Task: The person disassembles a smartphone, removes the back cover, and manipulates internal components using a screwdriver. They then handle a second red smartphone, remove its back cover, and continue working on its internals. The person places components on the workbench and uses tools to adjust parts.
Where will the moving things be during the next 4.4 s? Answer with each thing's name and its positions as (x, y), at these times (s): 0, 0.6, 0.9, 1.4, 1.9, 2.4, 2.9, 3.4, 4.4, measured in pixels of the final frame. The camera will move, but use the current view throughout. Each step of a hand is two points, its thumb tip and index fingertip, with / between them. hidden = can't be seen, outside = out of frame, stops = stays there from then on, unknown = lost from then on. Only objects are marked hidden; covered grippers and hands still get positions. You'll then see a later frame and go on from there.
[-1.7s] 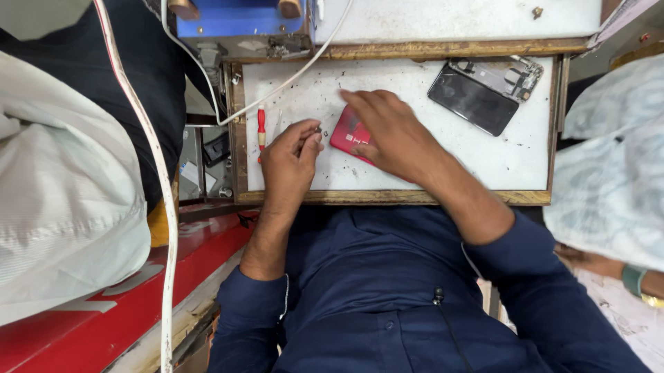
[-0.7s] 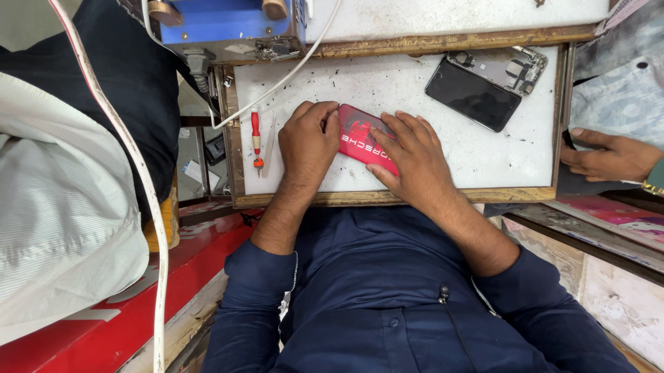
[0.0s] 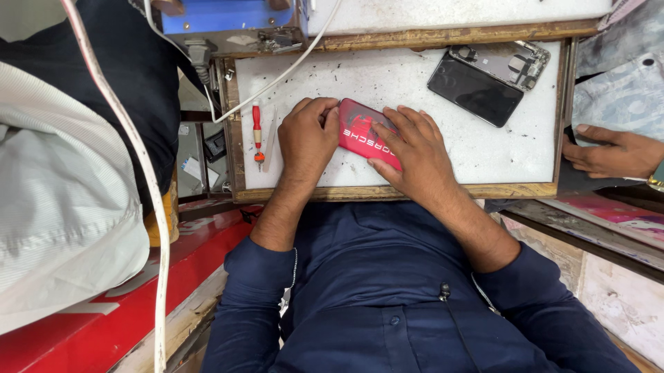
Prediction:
red smartphone: (373, 136) (370, 136) (369, 136) (367, 136) (365, 138) (363, 133) (400, 139) (399, 147) (397, 139)
left hand: (335, 110)/(334, 104) (330, 119)/(331, 114) (328, 125)/(329, 119) (324, 138)/(325, 134) (322, 145)/(322, 141) (322, 143)/(321, 134) (368, 133)/(366, 126) (376, 147)/(375, 139) (376, 135)/(378, 125)
right hand: (369, 165)/(374, 124) (369, 165)/(373, 125) (369, 165)/(373, 125) (370, 166)/(374, 126) (369, 167)/(372, 126) (359, 158)/(364, 102) (380, 139)/(418, 100) (383, 138)/(405, 117) (384, 134)/(407, 111)

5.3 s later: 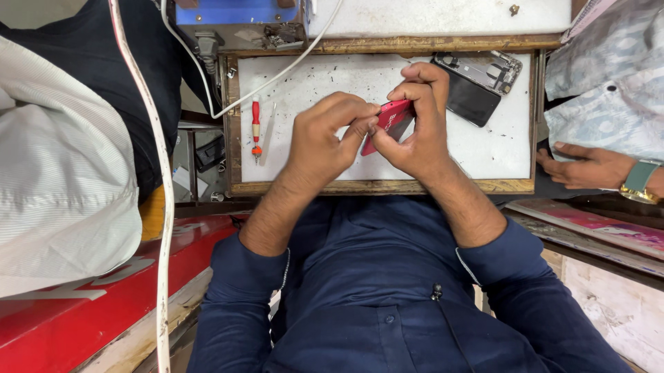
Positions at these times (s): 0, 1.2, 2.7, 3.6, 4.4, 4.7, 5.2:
red smartphone: (390, 122) (377, 124) (375, 123) (393, 141) (396, 140) (387, 130) (410, 111)
black phone back cover: hidden hidden hidden hidden (399, 156) (390, 129) (415, 111)
left hand: (371, 120)/(375, 110) (346, 128)/(361, 120) (351, 138)/(347, 133) (374, 169)/(371, 165) (378, 168)/(374, 162) (371, 145)/(366, 136) (368, 137)/(369, 123)
right hand: (374, 124)/(396, 99) (365, 135)/(375, 114) (367, 138)/(381, 88) (404, 152)/(414, 115) (416, 131)/(415, 118) (416, 105)/(413, 104) (455, 49)/(447, 56)

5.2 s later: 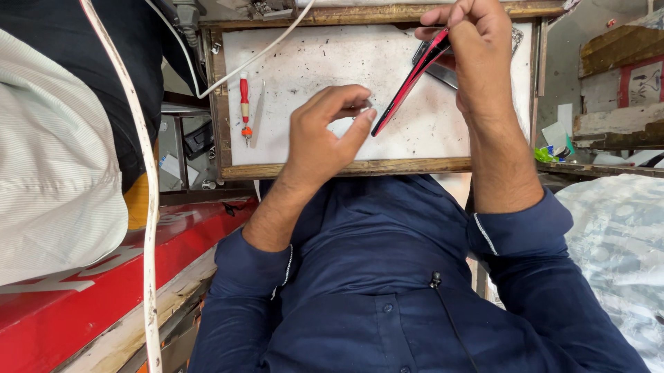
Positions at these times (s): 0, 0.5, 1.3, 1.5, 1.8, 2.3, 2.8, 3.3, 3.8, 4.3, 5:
red smartphone: (409, 83) (412, 84) (392, 122) (390, 122) (394, 121) (392, 120) (388, 119) (389, 119) (399, 115) (405, 83) (408, 91)
black phone back cover: (414, 83) (421, 84) (402, 136) (401, 135) (405, 135) (404, 133) (397, 129) (400, 131) (412, 116) (408, 94) (427, 101)
left hand: (366, 110)/(366, 93) (386, 105)/(390, 92) (365, 157)/(366, 148) (382, 156)/(379, 149) (384, 161)/(383, 154) (380, 166)/(380, 158) (376, 153)/(375, 151) (366, 166)/(369, 155) (252, 1)/outside (405, 117)/(413, 87) (402, 124)/(417, 89)
right hand: (457, 12)/(449, 20) (446, 52)/(446, 41) (418, 93)/(416, 97) (415, 93)/(412, 95) (421, 98)/(413, 93) (418, 99)/(410, 92) (412, 93)/(402, 86) (409, 92)/(396, 83) (426, 90)/(414, 83) (422, 69)/(410, 42) (409, 77)/(393, 51)

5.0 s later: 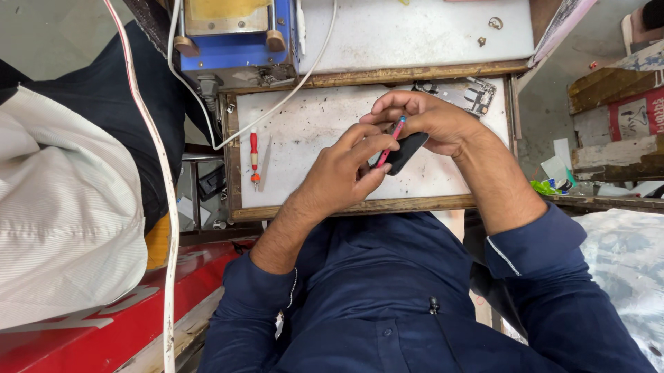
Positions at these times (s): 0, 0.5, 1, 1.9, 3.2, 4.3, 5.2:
red smartphone: (390, 143) (381, 155) (380, 178) (364, 149) (365, 143) (348, 146) (344, 151)
black phone back cover: (407, 151) (395, 160) (401, 191) (377, 159) (384, 148) (383, 144) (389, 145)
left hand: (386, 171)/(394, 143) (380, 182)/(384, 163) (393, 238)/(397, 226) (368, 170)/(361, 123) (373, 172)/(354, 122) (348, 168)/(342, 124) (337, 156)/(336, 125)
right hand: (392, 131)/(377, 111) (403, 134)/(387, 116) (395, 177)/(386, 130) (382, 161)/(375, 99) (388, 138)/(377, 96) (392, 132)/(376, 102) (395, 133)/(399, 93)

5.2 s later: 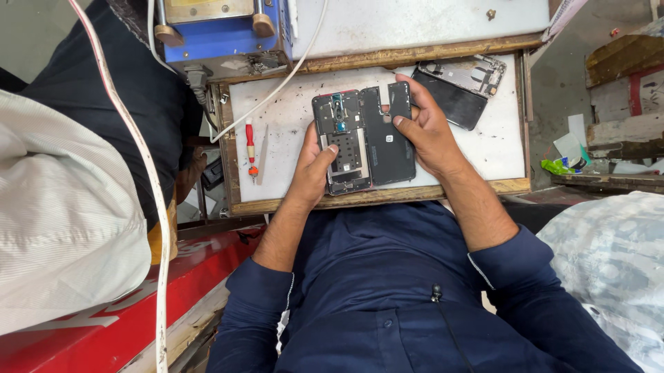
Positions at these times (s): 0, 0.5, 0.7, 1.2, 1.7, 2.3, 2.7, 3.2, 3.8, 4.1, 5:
red smartphone: (342, 142) (338, 143) (335, 144) (335, 140) (260, 196) (393, 197) (224, 209) (321, 141) stops
black phone back cover: (389, 135) (373, 135) (373, 133) (374, 126) (309, 133) (300, 150) (428, 86) (380, 148) (364, 152) (361, 147) (352, 140)
left hand: (335, 148)/(333, 114) (328, 147)/(326, 113) (324, 146)/(322, 113) (328, 142)/(305, 107) (249, 198)/(244, 141) (364, 207)/(372, 153) (225, 216)/(220, 158) (316, 146)/(297, 111) (324, 153)/(304, 123) (369, 180)/(354, 144) (374, 177)/(369, 145)
right hand: (396, 121)/(399, 77) (395, 120)/(403, 79) (397, 117)/(403, 78) (395, 113)/(391, 88) (393, 102)/(388, 88) (351, 170)/(332, 141) (446, 108)/(438, 75) (380, 172)/(383, 132) (386, 124)/(397, 123) (388, 121)/(391, 114) (386, 130)/(386, 129)

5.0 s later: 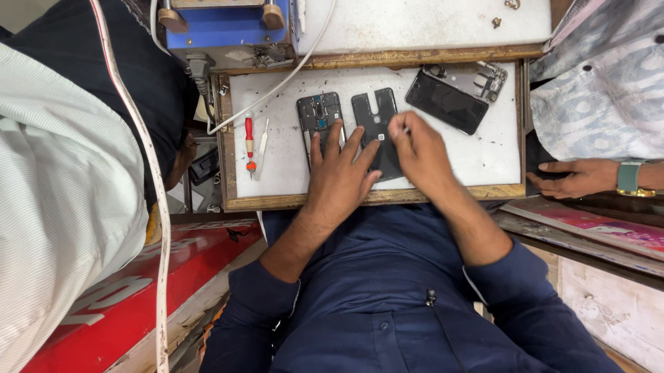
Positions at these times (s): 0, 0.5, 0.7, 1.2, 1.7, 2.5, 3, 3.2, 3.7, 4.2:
left hand: (378, 177)/(374, 145) (357, 166)/(360, 159) (343, 154)/(340, 150) (331, 147)/(327, 144) (328, 143)/(325, 140) stops
right hand: (392, 130)/(392, 130) (369, 160)/(363, 164) (356, 149)/(351, 147) (334, 105)/(347, 102) (349, 103)/(353, 100) (350, 114)/(356, 113) (535, 107)/(535, 108) (488, 128)/(502, 106) (458, 141)/(480, 115) (469, 132)/(487, 98)

